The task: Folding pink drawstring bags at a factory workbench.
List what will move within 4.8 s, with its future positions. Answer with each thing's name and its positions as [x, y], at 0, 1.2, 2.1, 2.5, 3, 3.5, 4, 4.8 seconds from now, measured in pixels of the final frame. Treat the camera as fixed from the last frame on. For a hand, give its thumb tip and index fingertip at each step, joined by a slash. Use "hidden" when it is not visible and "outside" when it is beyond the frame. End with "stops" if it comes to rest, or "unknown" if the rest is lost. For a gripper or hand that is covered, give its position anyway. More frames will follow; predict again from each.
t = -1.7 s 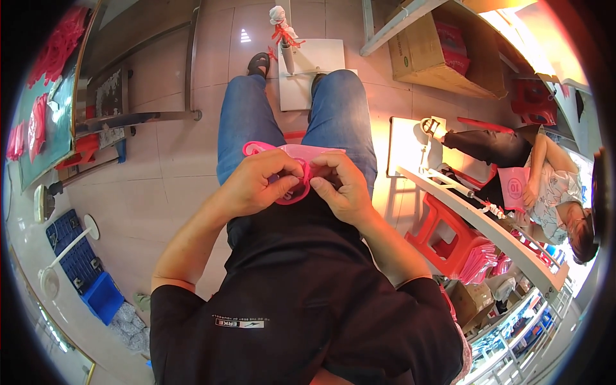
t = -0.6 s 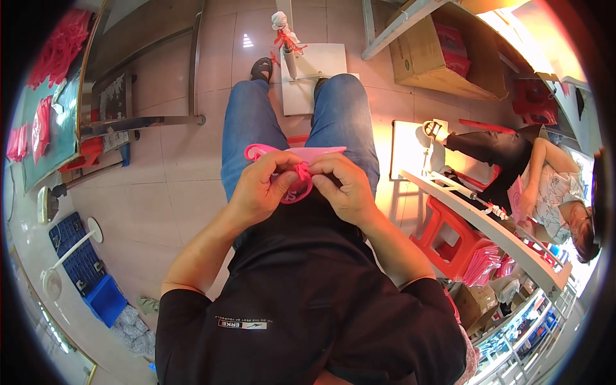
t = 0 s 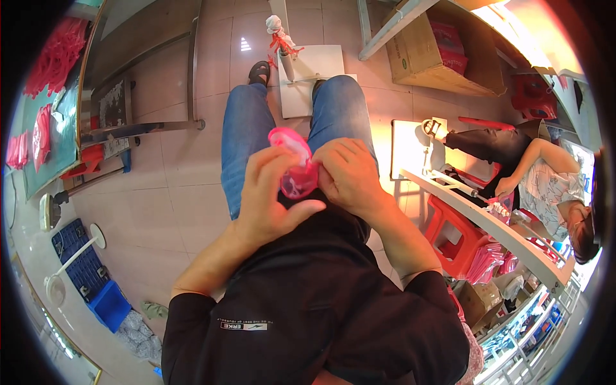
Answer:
pink cartoon-print zipper pouch: [297, 166] [307, 178] [307, 176] [306, 176] [309, 176] stops
left hand: [311, 185]/[299, 155] [295, 197]/[292, 190] [296, 180]/[298, 177] [298, 183]/[299, 176] [303, 182]/[302, 175] [304, 182]/[303, 177] [306, 181]/[304, 174] [308, 190]/[305, 183]
right hand: [319, 168]/[319, 161] [311, 172]/[312, 165] [313, 168]/[318, 163] [314, 170]/[319, 165] [317, 174]/[323, 169] [320, 175]/[325, 169] stops

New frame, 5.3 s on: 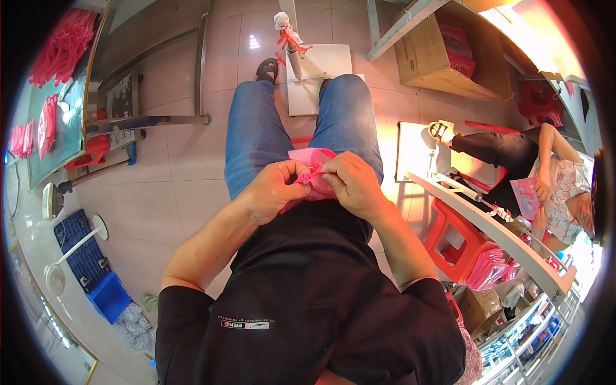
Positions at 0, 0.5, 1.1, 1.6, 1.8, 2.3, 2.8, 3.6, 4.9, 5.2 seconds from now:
pink cartoon-print zipper pouch: [313, 174] [312, 175] [310, 174] [314, 171] [316, 168] [316, 162] [316, 156] [312, 153] [323, 148] [327, 142]
left hand: [310, 189]/[308, 180] [312, 193]/[307, 185] [312, 194]/[305, 190] [319, 195]/[311, 191] [320, 187]/[314, 184] [310, 181]/[312, 173] [315, 184]/[318, 175] [319, 187]/[319, 177] [290, 165]/[280, 150] [286, 157]/[277, 148]
right hand: [324, 176]/[328, 170] [324, 180]/[328, 174] [323, 181]/[326, 175] [326, 180]/[328, 172] [328, 176]/[332, 169] [333, 167]/[340, 158] [328, 180]/[331, 177] [332, 179]/[332, 177] [363, 145]/[367, 132] [369, 136]/[374, 131]

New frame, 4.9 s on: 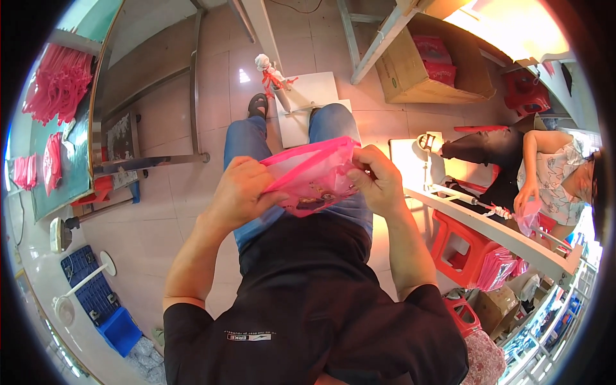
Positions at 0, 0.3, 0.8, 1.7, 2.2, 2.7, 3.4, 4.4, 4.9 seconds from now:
pink cartoon-print zipper pouch: [310, 179] [313, 173] [308, 168] [281, 166] [282, 168] [294, 162] [305, 173] [312, 172] [309, 167]
left hand: [282, 198]/[272, 185] [277, 191]/[268, 184] [302, 181]/[296, 174] [269, 157]/[276, 157] [273, 161]/[282, 161] [275, 166]/[267, 151] [269, 175]/[259, 170] [265, 161]/[258, 150] [261, 157]/[262, 151]
right hand: [346, 172]/[348, 159] [351, 162]/[355, 157] [328, 175]/[330, 164] [314, 175]/[323, 169] [321, 179]/[331, 172] [328, 177]/[340, 173] [333, 157]/[341, 152] [352, 162]/[356, 160] [355, 154]/[351, 147]

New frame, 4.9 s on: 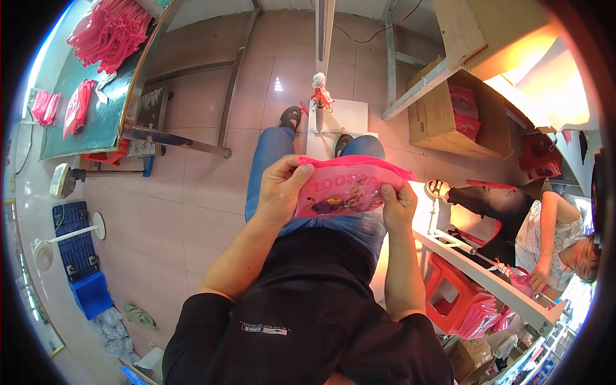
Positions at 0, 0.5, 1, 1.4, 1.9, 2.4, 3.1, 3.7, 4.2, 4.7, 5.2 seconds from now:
pink cartoon-print zipper pouch: [345, 188] [334, 190] [351, 195] [346, 201] [349, 202] [338, 196] [334, 197] [348, 202] [340, 194] [346, 197] [346, 182]
left hand: [307, 167]/[308, 162] [284, 152]/[291, 150] [355, 187]/[357, 165] [349, 191]/[350, 183] [350, 198]/[352, 187] [350, 204]/[358, 188] [345, 204]/[349, 197] [344, 204]/[349, 192] [339, 186]/[342, 173] [321, 181]/[314, 176] [298, 154]/[299, 156]
right hand: [385, 186]/[382, 179] [376, 184]/[375, 185] [353, 200]/[361, 197] [351, 202]/[359, 189] [355, 198]/[358, 193] [352, 203]/[357, 200] [355, 203]/[358, 202] [364, 194]/[364, 192] [352, 194]/[356, 190] [383, 180]/[385, 180] [393, 171]/[395, 169]

